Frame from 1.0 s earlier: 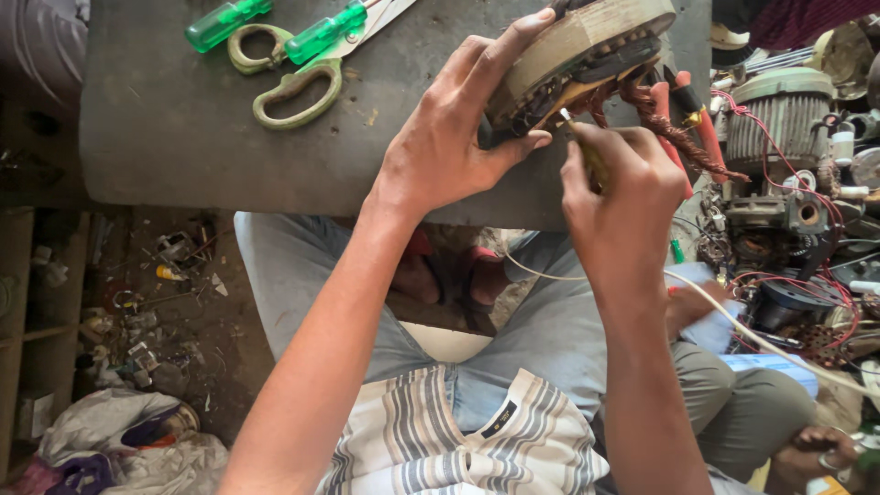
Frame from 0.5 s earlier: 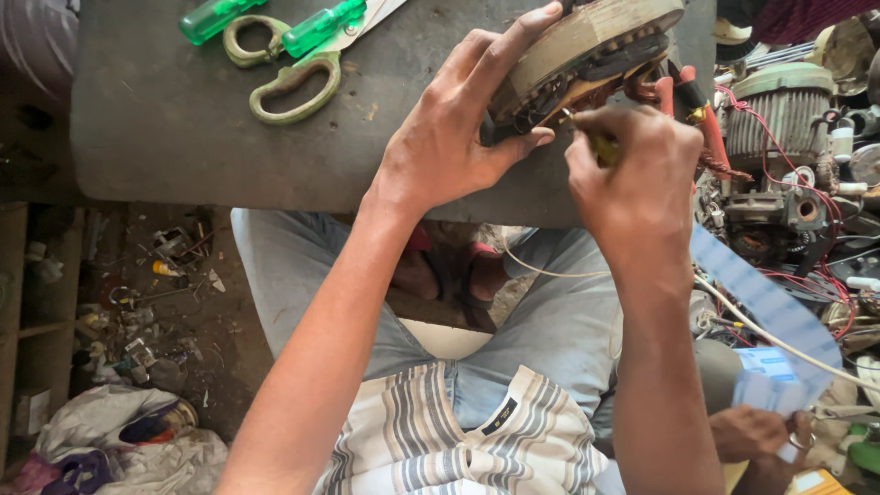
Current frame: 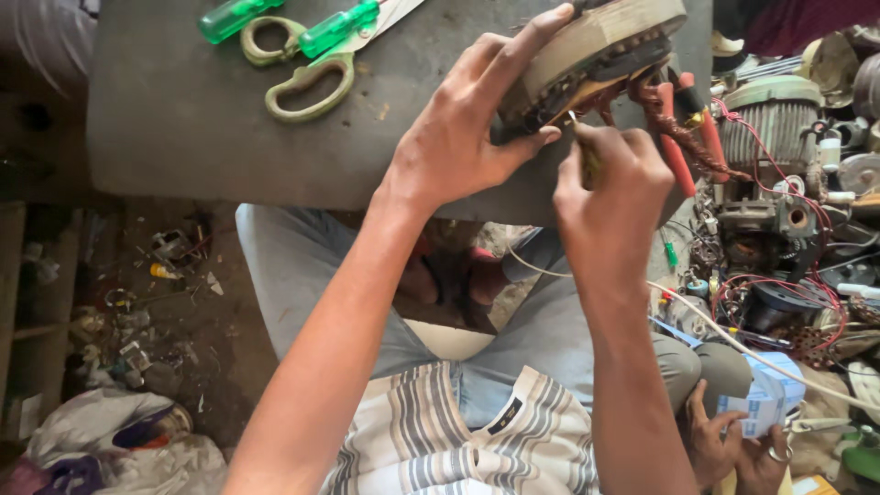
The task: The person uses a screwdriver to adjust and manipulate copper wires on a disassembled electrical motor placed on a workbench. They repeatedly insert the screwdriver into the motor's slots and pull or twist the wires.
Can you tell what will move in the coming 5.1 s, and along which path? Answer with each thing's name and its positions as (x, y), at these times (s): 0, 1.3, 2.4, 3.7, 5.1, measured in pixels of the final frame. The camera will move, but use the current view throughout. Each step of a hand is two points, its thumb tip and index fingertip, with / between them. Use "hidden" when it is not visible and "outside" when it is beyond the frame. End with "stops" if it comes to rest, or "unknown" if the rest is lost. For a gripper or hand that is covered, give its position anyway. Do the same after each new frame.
small yellow-handled screwdriver: (587, 157) (576, 159) (636, 157) (596, 135) (651, 128)
left hand: (545, 137)/(543, 18) (542, 136)/(533, 2) (536, 128)/outside (547, 137)/(542, 5) (549, 141)/(559, 11)
right hand: (572, 146)/(579, 124) (567, 152)/(583, 129) (608, 131)/(615, 134) (581, 115)/(583, 117) (622, 102)/(620, 98)

